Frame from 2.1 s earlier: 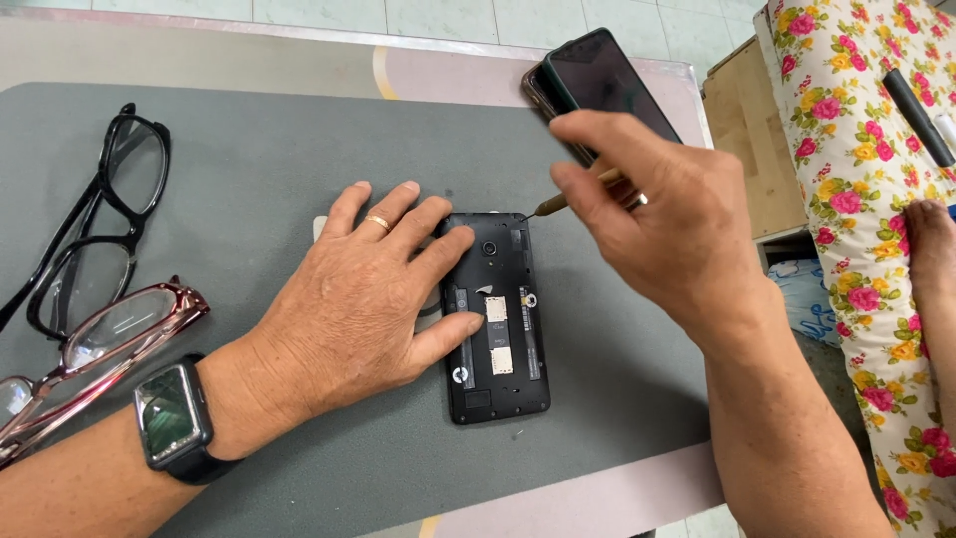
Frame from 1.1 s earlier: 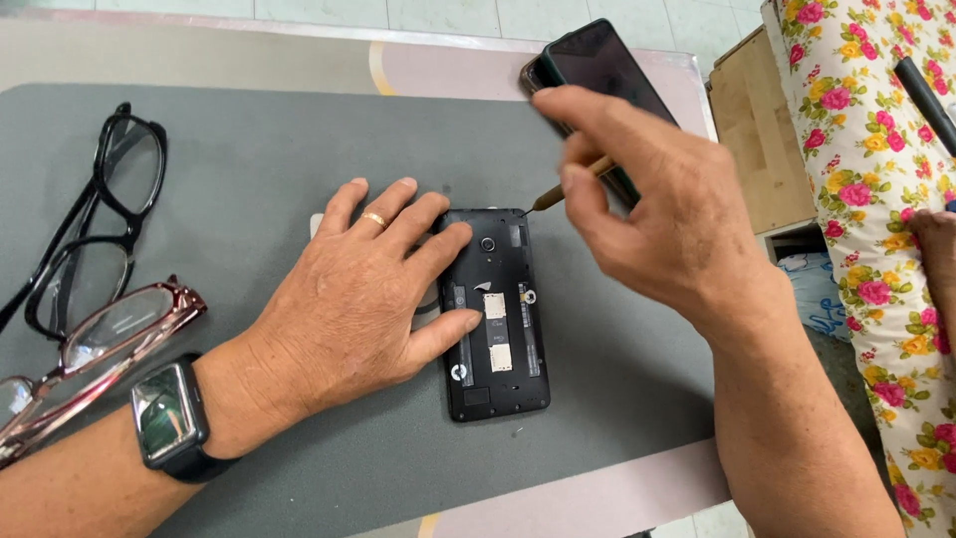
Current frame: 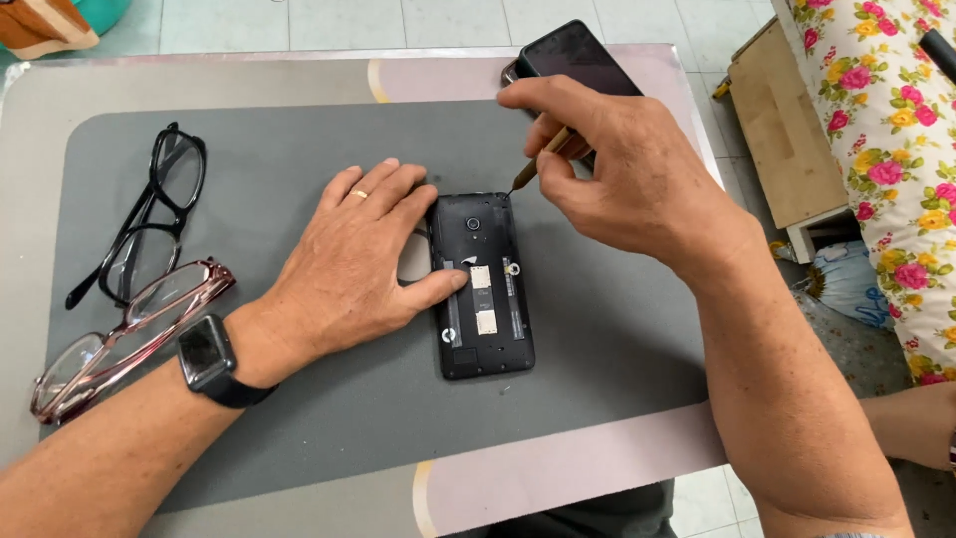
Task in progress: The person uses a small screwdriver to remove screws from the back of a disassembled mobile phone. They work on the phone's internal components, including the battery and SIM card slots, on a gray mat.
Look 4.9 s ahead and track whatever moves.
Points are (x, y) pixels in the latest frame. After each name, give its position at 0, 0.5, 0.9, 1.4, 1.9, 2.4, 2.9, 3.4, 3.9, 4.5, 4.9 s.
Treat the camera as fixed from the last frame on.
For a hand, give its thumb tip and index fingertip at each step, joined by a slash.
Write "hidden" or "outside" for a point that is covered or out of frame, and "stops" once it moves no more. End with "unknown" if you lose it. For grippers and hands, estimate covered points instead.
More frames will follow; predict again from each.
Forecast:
small brass-colored screwdriver: (553, 148) (552, 151) (547, 153) (549, 150) (542, 156) (533, 164) (498, 173) (525, 143) (526, 152) (502, 159) (501, 171)
left hand: (459, 278)/(432, 195) (459, 267)/(410, 194) (456, 277)/(422, 193) (457, 277)/(422, 198) (457, 278)/(422, 198) (457, 278)/(421, 199) (458, 276)/(419, 201) (455, 273)/(429, 197) stops
right hand: (561, 152)/(506, 105) (552, 154)/(501, 104) (551, 155)/(502, 114) (534, 145)/(513, 103) (518, 146)/(504, 108) (516, 160)/(490, 124) (506, 153)/(458, 126) (510, 152)/(496, 125) (504, 145)/(496, 131) (500, 172)/(432, 127) (522, 172)/(442, 150)

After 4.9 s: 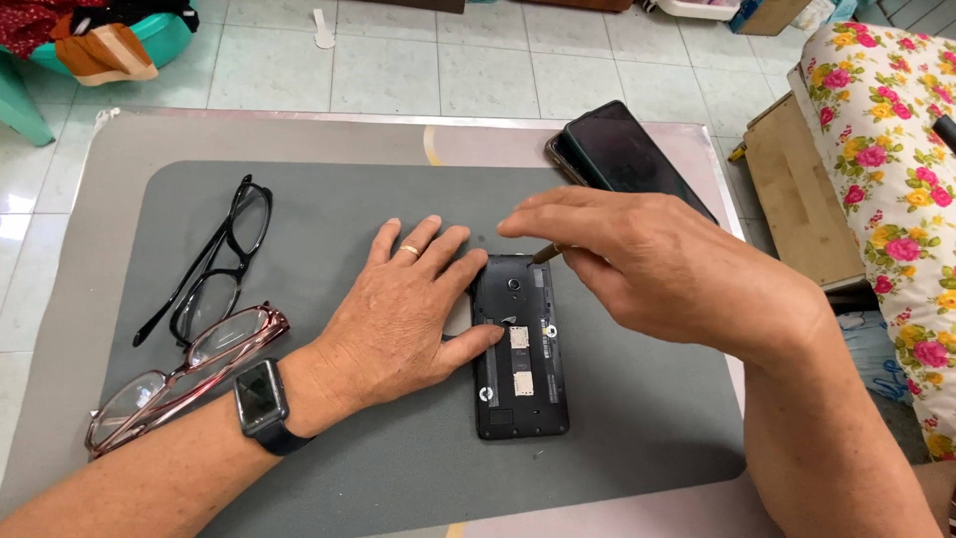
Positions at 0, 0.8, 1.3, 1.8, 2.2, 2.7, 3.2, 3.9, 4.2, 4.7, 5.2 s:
small brass-colored screwdriver: (557, 248) (550, 248) (562, 237) (556, 245) (566, 237) (560, 237) (569, 231) (565, 238) (572, 231) (570, 241) (573, 229)
right hand: (577, 250)/(503, 225) (541, 230)/(530, 208) (555, 237)/(515, 205) (565, 236)/(548, 245) (565, 239)/(524, 217) (560, 233)/(515, 201) (540, 245)/(530, 169) (555, 241)/(517, 206) (542, 231)/(531, 204) (558, 239)/(531, 213) (539, 257)/(509, 188)

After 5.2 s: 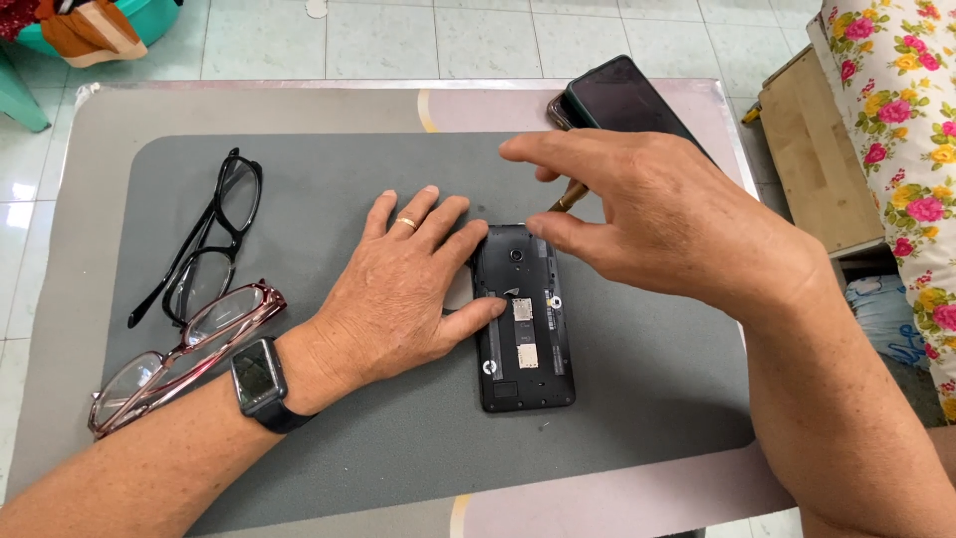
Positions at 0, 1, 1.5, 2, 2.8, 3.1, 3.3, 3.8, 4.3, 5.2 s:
small brass-colored screwdriver: (575, 191) (569, 198) (571, 197) (570, 195) (566, 204) (567, 207) (556, 227) (560, 206) (564, 204) (572, 199)
right hand: (540, 223)/(506, 150) (565, 200)/(508, 154) (570, 199)/(508, 157) (547, 206)/(509, 159) (553, 195)/(511, 164) (572, 215)/(495, 178) (575, 225)/(498, 208) (555, 211)/(517, 182) (542, 207)/(526, 177) (563, 195)/(510, 151)

